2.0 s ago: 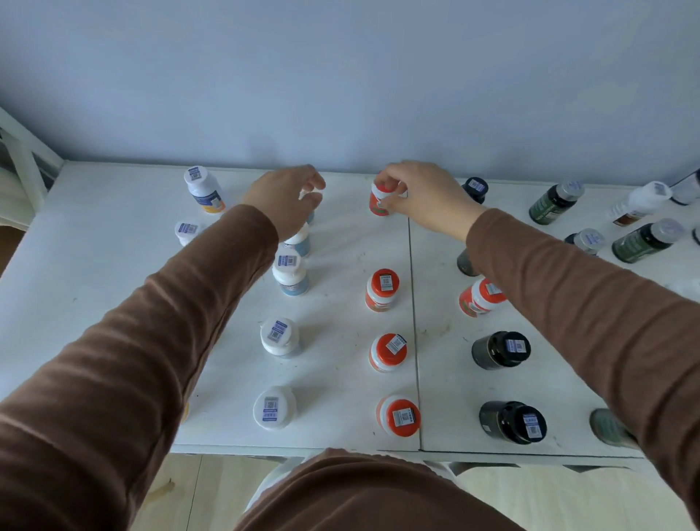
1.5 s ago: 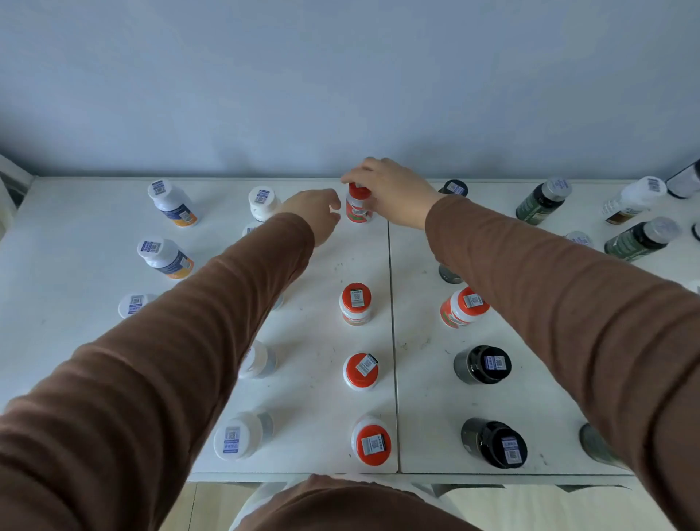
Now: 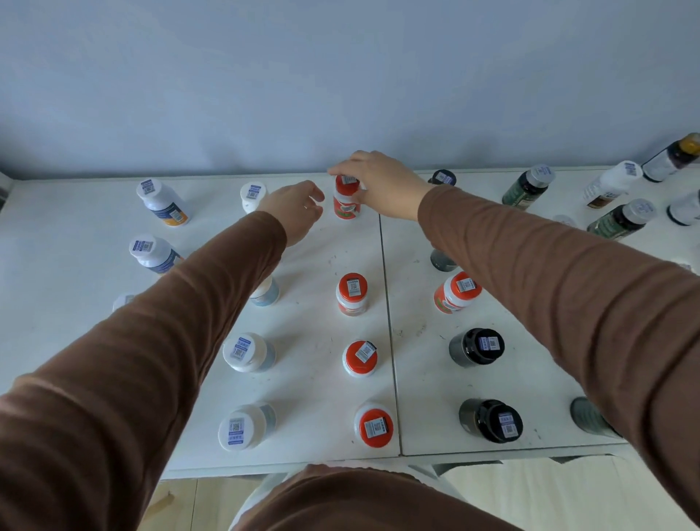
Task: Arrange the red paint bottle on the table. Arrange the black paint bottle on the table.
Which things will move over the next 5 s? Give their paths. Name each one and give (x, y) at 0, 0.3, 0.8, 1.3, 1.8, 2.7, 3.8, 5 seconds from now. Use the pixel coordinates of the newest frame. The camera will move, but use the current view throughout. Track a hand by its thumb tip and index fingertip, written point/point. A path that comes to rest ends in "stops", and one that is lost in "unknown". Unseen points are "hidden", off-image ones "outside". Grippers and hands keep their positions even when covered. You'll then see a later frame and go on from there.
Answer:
black bottle with black cap: (491, 420) (491, 420) (491, 420) (491, 420) (491, 420) (491, 420) (511, 407) (492, 418)
left hand: (316, 207)/(320, 200) (336, 228)/(338, 210) (430, 334)/(429, 299) (469, 485)/(456, 442) (453, 467)/(431, 420) (454, 468)/(434, 420) (484, 424)/(482, 409) (459, 383)/(452, 365)
right hand: (359, 191)/(333, 172) (388, 232)/(373, 208) (510, 344)/(494, 315) (566, 463)/(552, 432) (501, 474)/(511, 434) (501, 468)/(509, 438) (536, 398)/(520, 376) (535, 378)/(508, 364)

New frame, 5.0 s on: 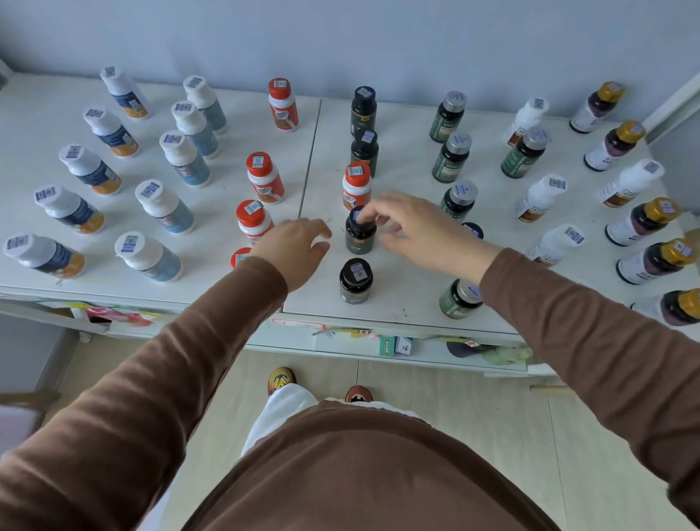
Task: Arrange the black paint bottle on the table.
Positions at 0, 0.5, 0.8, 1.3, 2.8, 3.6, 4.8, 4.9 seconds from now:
red-capped bottle: (357, 184) (357, 184) (357, 184) (357, 184) (361, 154) (355, 155) (276, 129) (276, 129)
black bottle with black cap: (360, 231) (360, 212) (369, 185) (368, 205) (355, 230) stops
left hand: (325, 239)/(328, 232) (337, 218)/(339, 224) (342, 178)/(353, 195) (348, 210)/(350, 213) (336, 148)/(342, 166) (334, 169)/(334, 162) (249, 114)/(254, 108) (262, 110)/(270, 104)
right hand: (384, 235)/(361, 220) (362, 208)/(360, 187) (371, 150)/(383, 165) (372, 201)/(365, 171) (367, 118)/(373, 135) (359, 144)/(349, 119) (315, 105)/(294, 88) (339, 101)/(322, 92)

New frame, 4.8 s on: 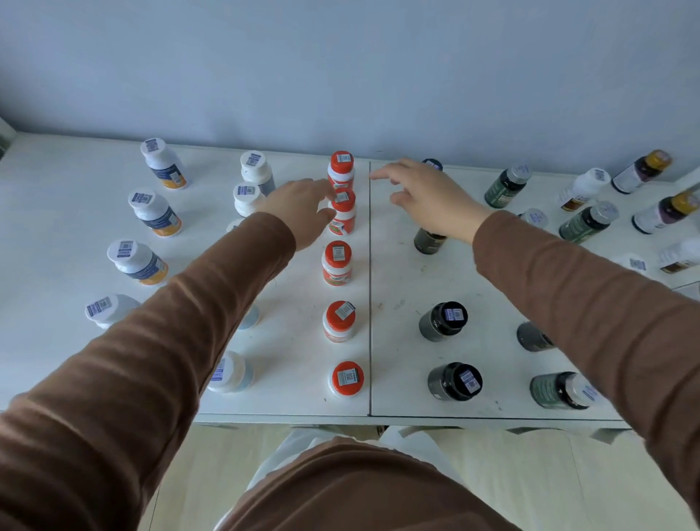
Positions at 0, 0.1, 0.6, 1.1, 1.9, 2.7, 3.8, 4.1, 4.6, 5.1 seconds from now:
black bottle with black cap: (429, 241) (429, 241) (438, 232) (476, 206) (450, 240) (436, 257) stops
black bottle with black cap: (432, 165) (432, 165) (432, 165) (432, 165) (432, 165) (432, 165) (442, 179) (434, 175) (421, 176) (421, 176)
left hand: (332, 206)/(331, 194) (350, 203)/(350, 191) (416, 230)/(409, 222) (460, 204)/(461, 218) (424, 239)/(414, 227) (415, 217)/(405, 206) (431, 188)/(425, 187) (410, 193)/(404, 185) (417, 206)/(410, 200) (504, 281)/(499, 259)
right hand: (398, 192)/(374, 173) (426, 189)/(404, 177) (447, 231)/(427, 213) (493, 171)/(482, 186) (457, 241)/(444, 217) (452, 174)/(439, 156) (456, 162)/(444, 150) (447, 166)/(434, 152) (454, 171)/(439, 146) (561, 277)/(546, 252)

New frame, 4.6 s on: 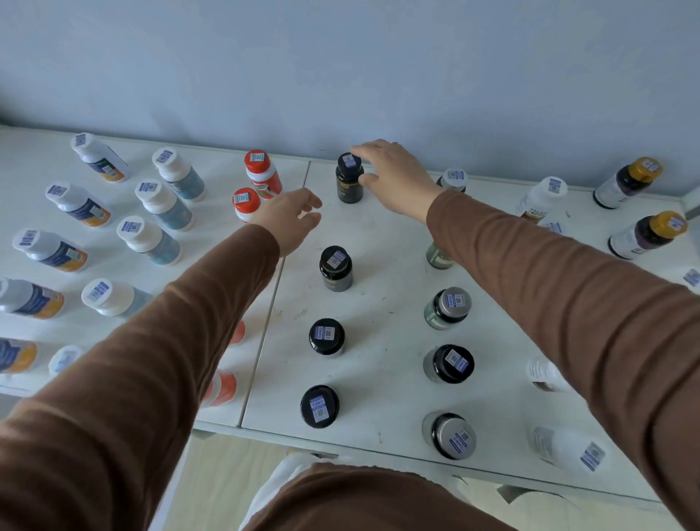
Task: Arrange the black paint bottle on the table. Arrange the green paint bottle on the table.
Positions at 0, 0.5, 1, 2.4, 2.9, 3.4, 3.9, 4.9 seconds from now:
black bottle with black cap: (448, 363) (448, 363) (448, 363) (448, 363) (448, 363) (448, 363) (448, 363) (471, 348)
green bottle with silver cap: (448, 435) (448, 435) (448, 435) (445, 442) (464, 427) (458, 436) (445, 432) (445, 432)
left hand: (316, 212)/(318, 204) (347, 304)/(355, 279) (403, 497)/(405, 450) (400, 472)/(404, 432) (426, 433)/(426, 436) (416, 427)/(421, 421) (411, 383)/(416, 366) (449, 344)/(453, 356)
right hand: (367, 175)/(354, 146) (416, 307)/(408, 275) (509, 500)/(510, 463) (463, 459)/(433, 418) (481, 415)/(470, 404) (466, 455)/(452, 412) (479, 397)/(472, 363) (490, 328)/(479, 313)

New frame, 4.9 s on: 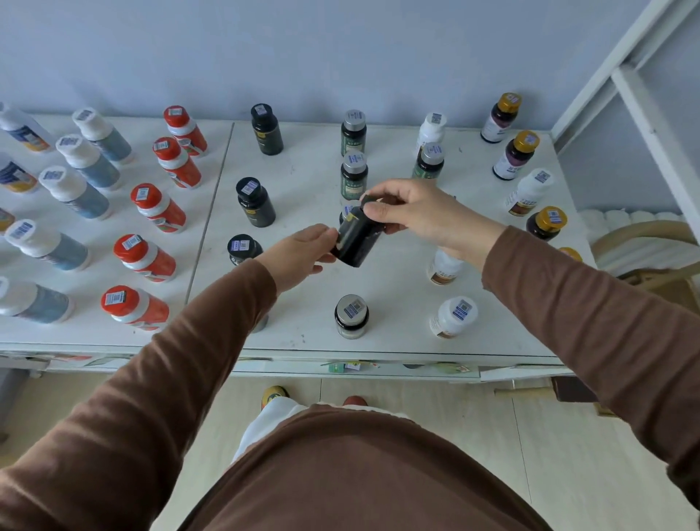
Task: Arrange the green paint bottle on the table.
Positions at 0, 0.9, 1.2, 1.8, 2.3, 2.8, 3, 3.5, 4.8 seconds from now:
black bottle with black cap: (358, 234) (269, 160) (267, 164) (262, 157) stops
green bottle with silver cap: (349, 212) (349, 212) (349, 212) (349, 212) (352, 218) (357, 204) (359, 213) (349, 238) (349, 238)
green bottle with silver cap: (353, 175) (353, 175) (353, 175) (353, 175) (353, 175) (353, 175) (353, 175) (353, 175) (360, 163)
left hand: (337, 230)/(346, 245) (230, 163)/(229, 151) (227, 164)/(226, 154) (299, 192)/(303, 174) (326, 225)/(329, 220) (333, 204)/(348, 214) (342, 226)/(344, 218) (324, 223)/(326, 213) (344, 161)/(349, 161)
right hand: (365, 209)/(360, 203) (275, 148)/(257, 138) (274, 152)/(250, 140) (351, 186)/(338, 177) (356, 212)/(350, 197) (357, 173)/(364, 185) (364, 193)/(356, 181) (355, 233)/(333, 216) (364, 137)/(362, 135)

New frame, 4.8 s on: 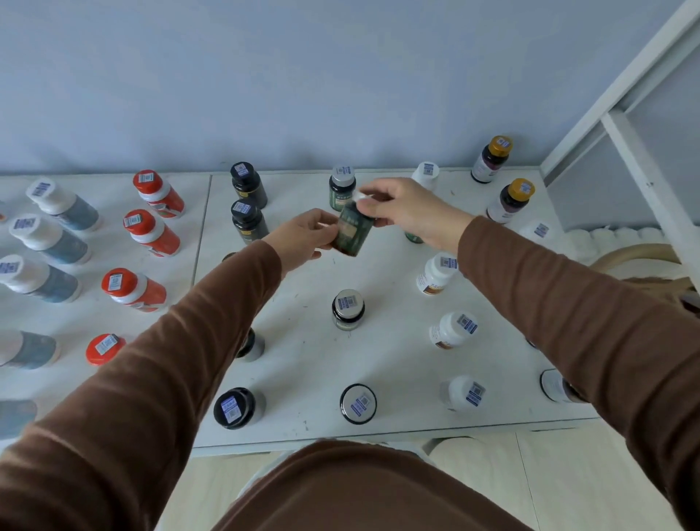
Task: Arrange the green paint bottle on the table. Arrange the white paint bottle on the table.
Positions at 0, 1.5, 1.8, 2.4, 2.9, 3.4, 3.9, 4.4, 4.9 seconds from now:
green bottle with silver cap: (353, 227) (345, 240) stops
green bottle with silver cap: (342, 186) (336, 176) (341, 168) (345, 179) (340, 184) stops
left hand: (336, 229)/(342, 227) (313, 182)/(318, 190) (319, 159)/(337, 181) (322, 191)/(321, 184) (311, 202)/(310, 194) (359, 278)/(358, 251) (444, 461)/(442, 419) (442, 452)/(416, 407) (438, 437)/(414, 403)
right hand: (357, 204)/(354, 198) (337, 157)/(336, 152) (341, 129)/(352, 145) (350, 173)/(339, 158) (349, 186)/(337, 154) (421, 269)/(413, 242) (529, 436)/(519, 409) (474, 449)/(476, 408) (482, 431)/(475, 401)

